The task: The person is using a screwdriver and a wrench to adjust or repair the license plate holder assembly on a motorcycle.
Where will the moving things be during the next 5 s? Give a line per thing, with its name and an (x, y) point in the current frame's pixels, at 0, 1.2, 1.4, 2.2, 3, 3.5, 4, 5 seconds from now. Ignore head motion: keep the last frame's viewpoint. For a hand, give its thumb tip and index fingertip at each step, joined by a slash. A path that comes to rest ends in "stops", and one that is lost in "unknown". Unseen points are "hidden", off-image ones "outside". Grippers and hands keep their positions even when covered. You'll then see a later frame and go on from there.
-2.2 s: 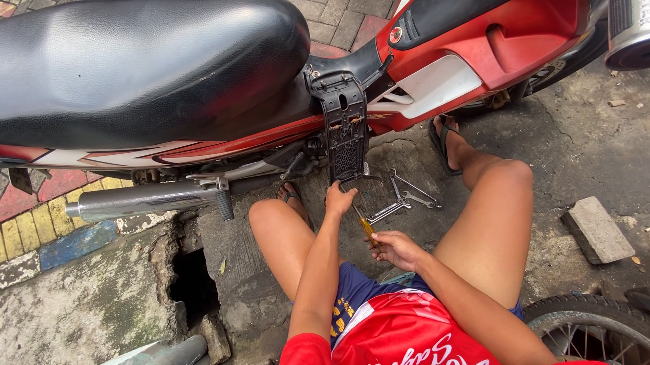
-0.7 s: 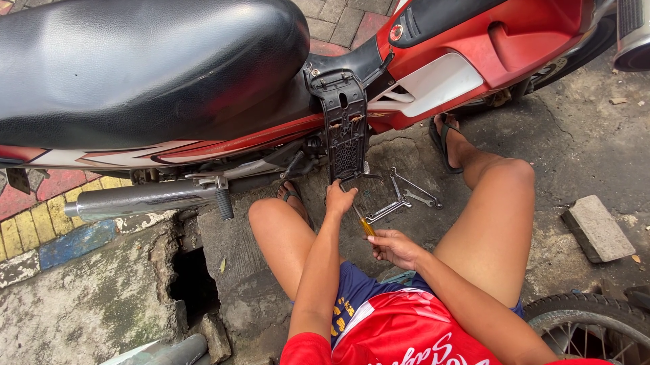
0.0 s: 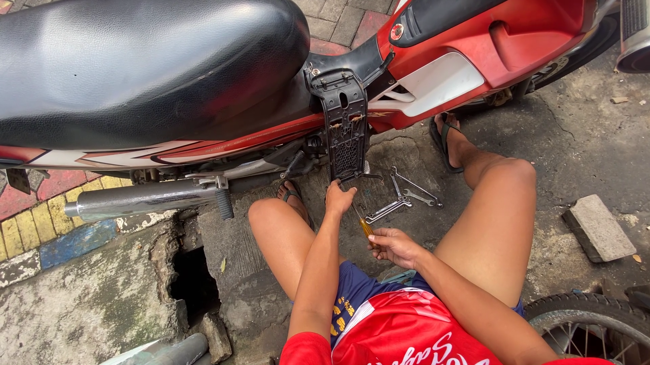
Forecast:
left hand: (355, 189)/(338, 182) (353, 188)/(339, 181) (353, 189)/(339, 182) (354, 189)/(341, 181) (350, 188)/(343, 185) (337, 185)/(335, 185) stops
right hand: (369, 237)/(367, 237) (369, 239)/(370, 236) (372, 237)/(368, 236) (368, 238)/(366, 239) (370, 250)/(368, 249) (374, 256)/(371, 254) (375, 258)/(373, 258) (372, 250)/(371, 249)

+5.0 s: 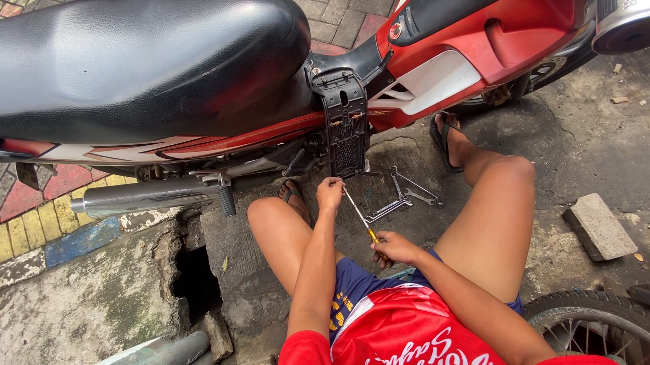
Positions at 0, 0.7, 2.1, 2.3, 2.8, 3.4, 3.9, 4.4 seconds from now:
yellow-handled screwdriver: (365, 222) (348, 226) (360, 235) (358, 238) (358, 239) (358, 236) (374, 202) (430, 159)
left hand: (340, 183)/(341, 180) (311, 176)/(311, 176) (301, 177)/(302, 177) (301, 176)/(302, 176) (301, 177)/(302, 176) (301, 177)/(302, 176) (304, 176)/(304, 176) (316, 175)/(317, 175)
right hand: (371, 246)/(370, 245) (368, 252)/(367, 240) (382, 252)/(382, 242) (382, 253)/(381, 243) (382, 254)/(381, 245) (382, 253)/(381, 244) (385, 228)/(382, 228) (420, 180)/(416, 176)

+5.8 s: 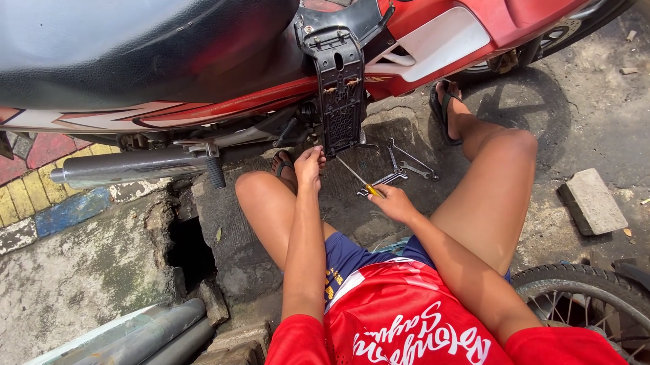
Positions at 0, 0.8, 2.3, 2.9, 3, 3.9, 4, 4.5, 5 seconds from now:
yellow-handled screwdriver: (361, 179) (359, 179) (358, 182) (353, 189) stops
right hand: (369, 197)/(370, 189) (368, 197)/(369, 189) (370, 197)/(367, 195) (361, 214)/(359, 205) (360, 214)/(358, 204) (357, 216)/(356, 202) (357, 216)/(357, 202) (359, 218)/(354, 215) (356, 218)/(353, 212)

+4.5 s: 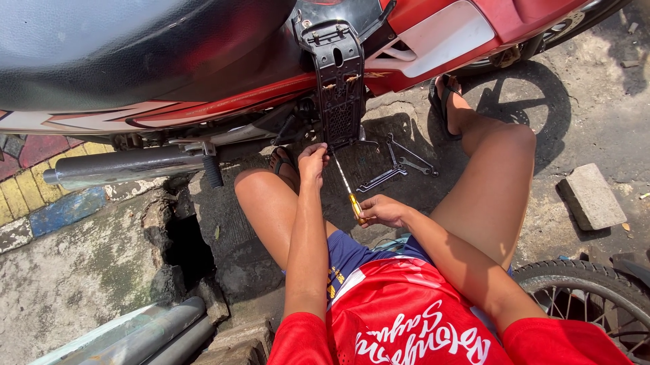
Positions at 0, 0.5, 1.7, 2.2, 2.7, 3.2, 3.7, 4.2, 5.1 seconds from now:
left hand: (326, 144)/(325, 145) (325, 144)/(324, 145) (347, 182)/(344, 188) stops

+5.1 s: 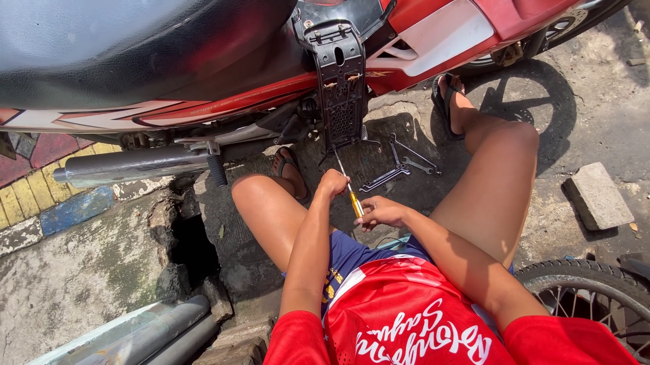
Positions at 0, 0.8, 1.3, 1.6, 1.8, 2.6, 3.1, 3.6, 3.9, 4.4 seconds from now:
right hand: (356, 223)/(354, 215) (353, 219)/(357, 214) (356, 220)/(357, 210) (356, 223)/(367, 206) (354, 215)/(362, 207) (355, 220)/(359, 206) (357, 217)/(353, 208) (356, 218)/(360, 204) (360, 214)/(356, 209) (358, 221)/(365, 208)

